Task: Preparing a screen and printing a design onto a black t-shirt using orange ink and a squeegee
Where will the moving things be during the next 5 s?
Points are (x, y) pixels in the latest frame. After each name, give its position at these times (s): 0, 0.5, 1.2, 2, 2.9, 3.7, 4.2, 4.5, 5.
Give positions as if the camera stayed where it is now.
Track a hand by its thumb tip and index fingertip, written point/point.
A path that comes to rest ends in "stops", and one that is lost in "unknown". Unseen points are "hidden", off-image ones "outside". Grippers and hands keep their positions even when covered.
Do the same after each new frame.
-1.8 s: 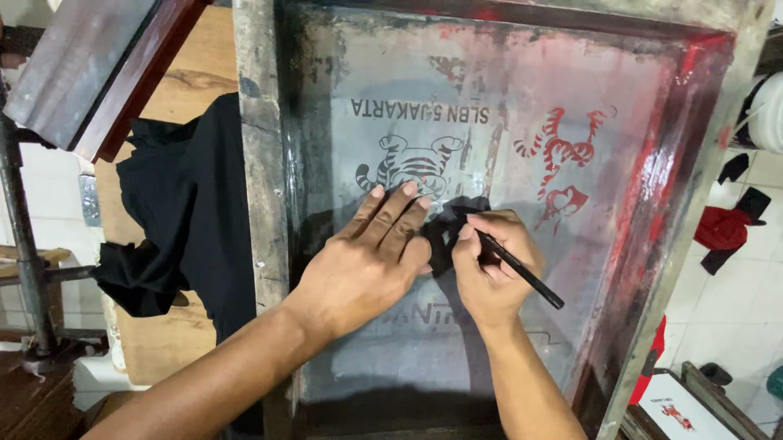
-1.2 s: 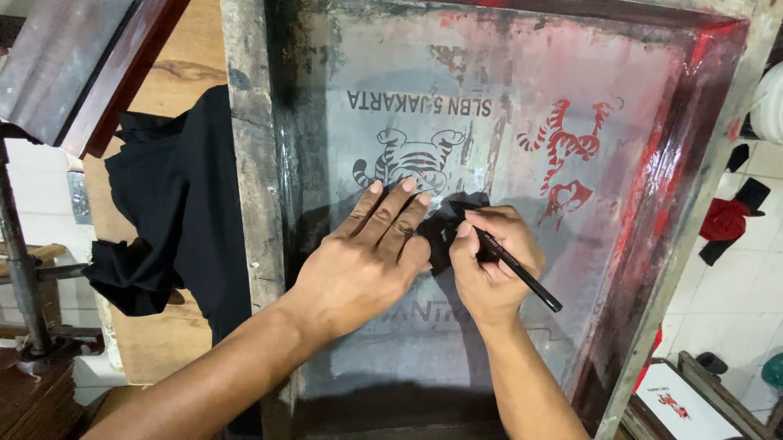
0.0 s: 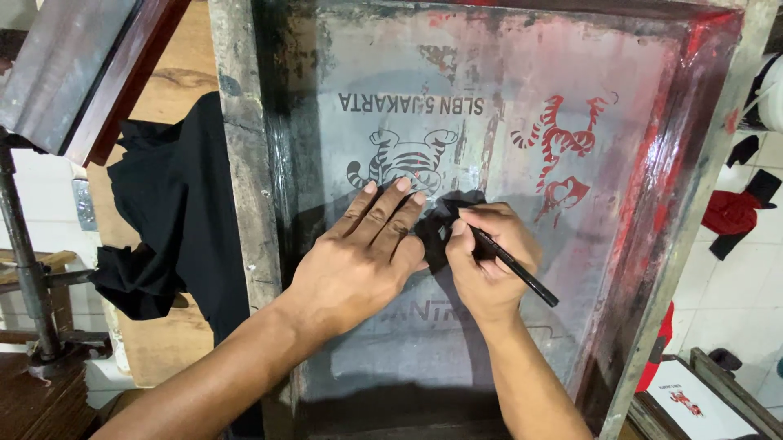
thin black pen: (511, 263) (509, 257) (570, 375) outside outside outside (658, 318) (610, 192) (530, 189)
left hand: (433, 254)/(405, 246) (428, 264)/(402, 250) outside/(376, 426) outside outside outside outside outside/(441, 437) (465, 437)/(439, 425)
right hand: (466, 222)/(465, 215) (473, 225)/(473, 218) (539, 367)/(534, 369) outside outside outside (598, 301)/(598, 293) (553, 198)/(551, 198) (481, 202)/(477, 202)

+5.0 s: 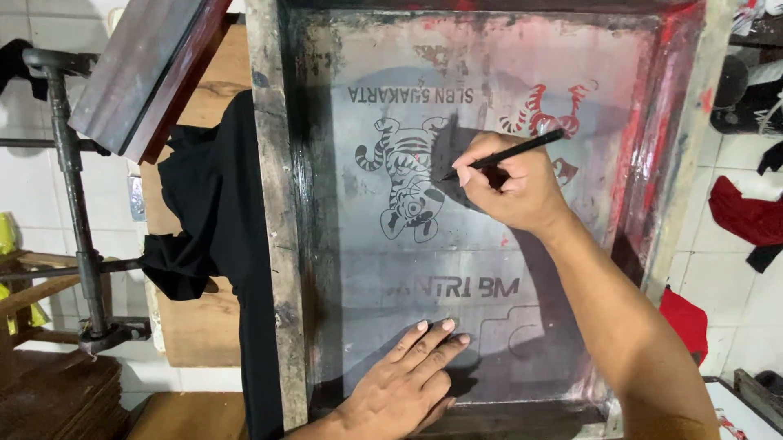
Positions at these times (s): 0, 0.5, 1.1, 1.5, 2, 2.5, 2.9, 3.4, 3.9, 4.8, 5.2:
wooden screen-printing frame: (462, 230) (462, 230) (462, 230) (462, 230) (462, 230) (462, 230) (462, 230) (462, 230) (462, 230) (485, 219) (477, 235)
thin black pen: (505, 154) (505, 155) (514, 146) (514, 148) (507, 156) (504, 159) (504, 159) (504, 159) (527, 147) outside outside
left hand: (458, 396)/(436, 387) (458, 392)/(440, 380) (458, 392)/(437, 384) (457, 387)/(440, 381) (457, 387)/(441, 381) (457, 387)/(441, 380) (457, 388)/(442, 380) (456, 387)/(441, 381) (455, 385)/(441, 380) (306, 404)/(288, 413) (311, 397)/(286, 407)
right hand: (464, 168)/(459, 168) (468, 169)/(459, 167) (473, 165)/(465, 165) (472, 165)/(465, 169) (463, 169)/(460, 170) (462, 169)/(456, 171) (463, 170)/(457, 171) (460, 169)/(458, 171) (480, 152)/(475, 156) (612, 419)/(640, 402) (614, 434)/(650, 411)

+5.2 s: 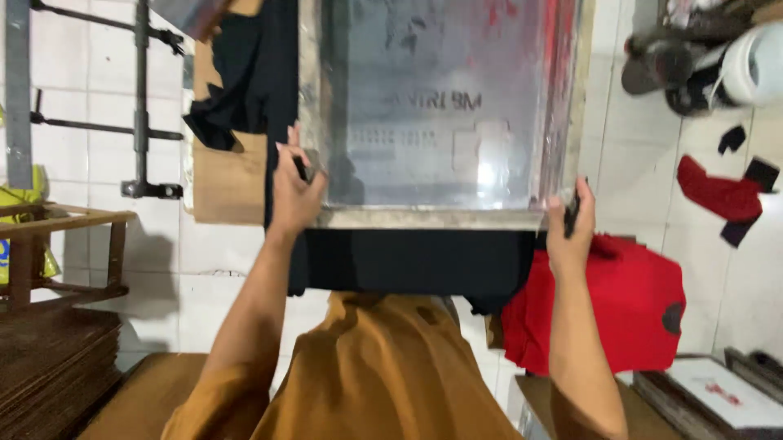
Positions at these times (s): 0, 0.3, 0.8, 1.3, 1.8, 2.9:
thin black pen: (571, 213) (574, 219) (570, 224) (568, 227) (572, 214) (572, 187)
left hand: (322, 177)/(304, 171) (324, 172)/(305, 166) (320, 177)/(301, 172) (318, 178)/(301, 174) (317, 165)/(299, 168) (318, 157)/(301, 167)
right hand: (554, 201)/(579, 183) (557, 205)/(580, 184) (557, 204)/(575, 189) (552, 204)/(572, 191) (554, 204)/(576, 191) (568, 169)/(585, 156)

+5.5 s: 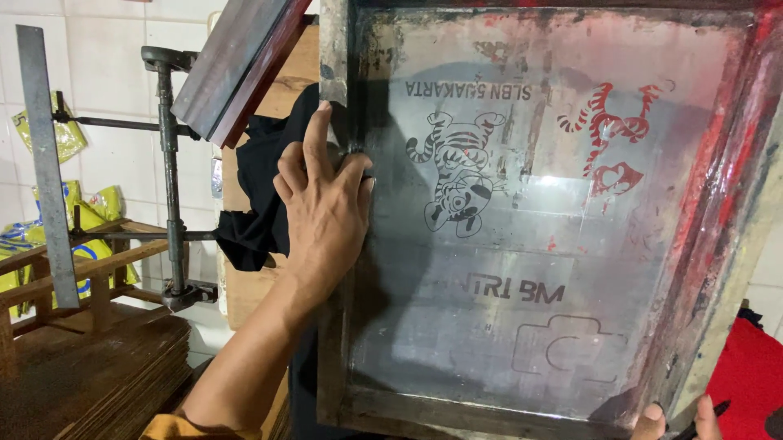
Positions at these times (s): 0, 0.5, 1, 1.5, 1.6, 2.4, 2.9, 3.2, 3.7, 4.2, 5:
thin black pen: (702, 422) (695, 426) (684, 436) (686, 435) (688, 432) (688, 434) outside (611, 375) (482, 255) stops
left hand: (365, 185)/(367, 174) (367, 182)/(365, 163) (364, 160)/(364, 178) (353, 166)/(358, 177) (361, 169)/(362, 174) (358, 181)/(376, 170) (366, 190)/(380, 210) (360, 178)/(375, 200) (372, 165)/(374, 181) (376, 159)/(374, 166) (416, 180)/(421, 158)
right hand: (657, 411)/(709, 409) (655, 413)/(708, 407) (654, 413)/(708, 402) (655, 413)/(710, 403) (658, 410)/(708, 402) (656, 413)/(710, 403) (660, 415)/(712, 405) (608, 380)/(654, 356) (471, 250)/(460, 217) stops

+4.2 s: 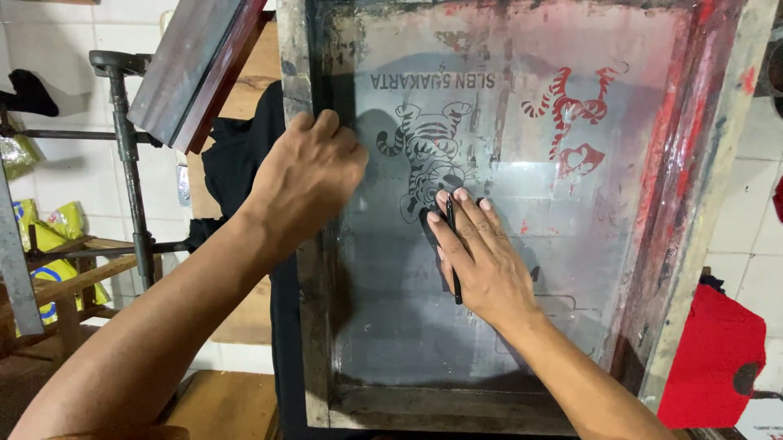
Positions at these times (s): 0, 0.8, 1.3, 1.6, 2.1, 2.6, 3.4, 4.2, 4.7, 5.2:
thin black pen: (454, 248) (456, 248) (455, 247) (455, 246) (454, 246) (456, 245) (454, 247) (520, 114) (513, 128) (511, 129)
left hand: (342, 158)/(341, 166) (384, 178)/(387, 155) (382, 181)/(382, 186) (401, 182)/(377, 177) (409, 181)/(403, 178) (433, 174)/(425, 176) (449, 185)/(437, 189) (438, 180)/(428, 193) stops
right hand: (440, 246)/(428, 213) (445, 246)/(434, 213) (446, 244)/(433, 210) (445, 243)/(431, 210) (444, 243)/(431, 210) (445, 242)/(432, 210) (443, 242)/(431, 212) (474, 114)/(481, 138) (470, 122)/(480, 148) (467, 125)/(480, 150)

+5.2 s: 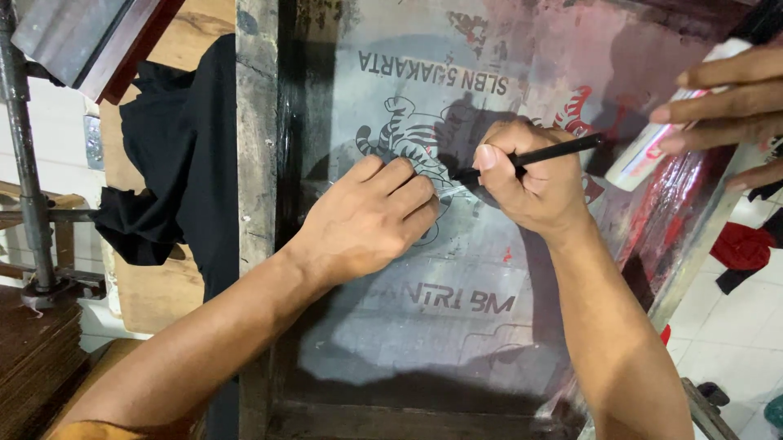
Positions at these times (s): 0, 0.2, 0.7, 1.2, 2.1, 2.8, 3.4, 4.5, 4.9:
thin black pen: (529, 158) (530, 158) (532, 160) (533, 158) (529, 160) (528, 161) (528, 161) (482, 246) (475, 244)
left hand: (438, 205)/(418, 215) (436, 202)/(417, 214) (436, 199)/(417, 215) (437, 205)/(417, 215) (438, 202)/(420, 214) (435, 205)/(419, 214) (438, 205)/(421, 211) (433, 180)/(415, 181) (435, 177)/(416, 176)
right hand: (478, 143)/(485, 173) (476, 143)/(486, 173) (477, 143)/(488, 173) (477, 143)/(493, 172) (477, 144)/(490, 174) (477, 146)/(490, 173) (474, 146)/(484, 171) (478, 248)/(449, 217) (463, 244)/(446, 217)

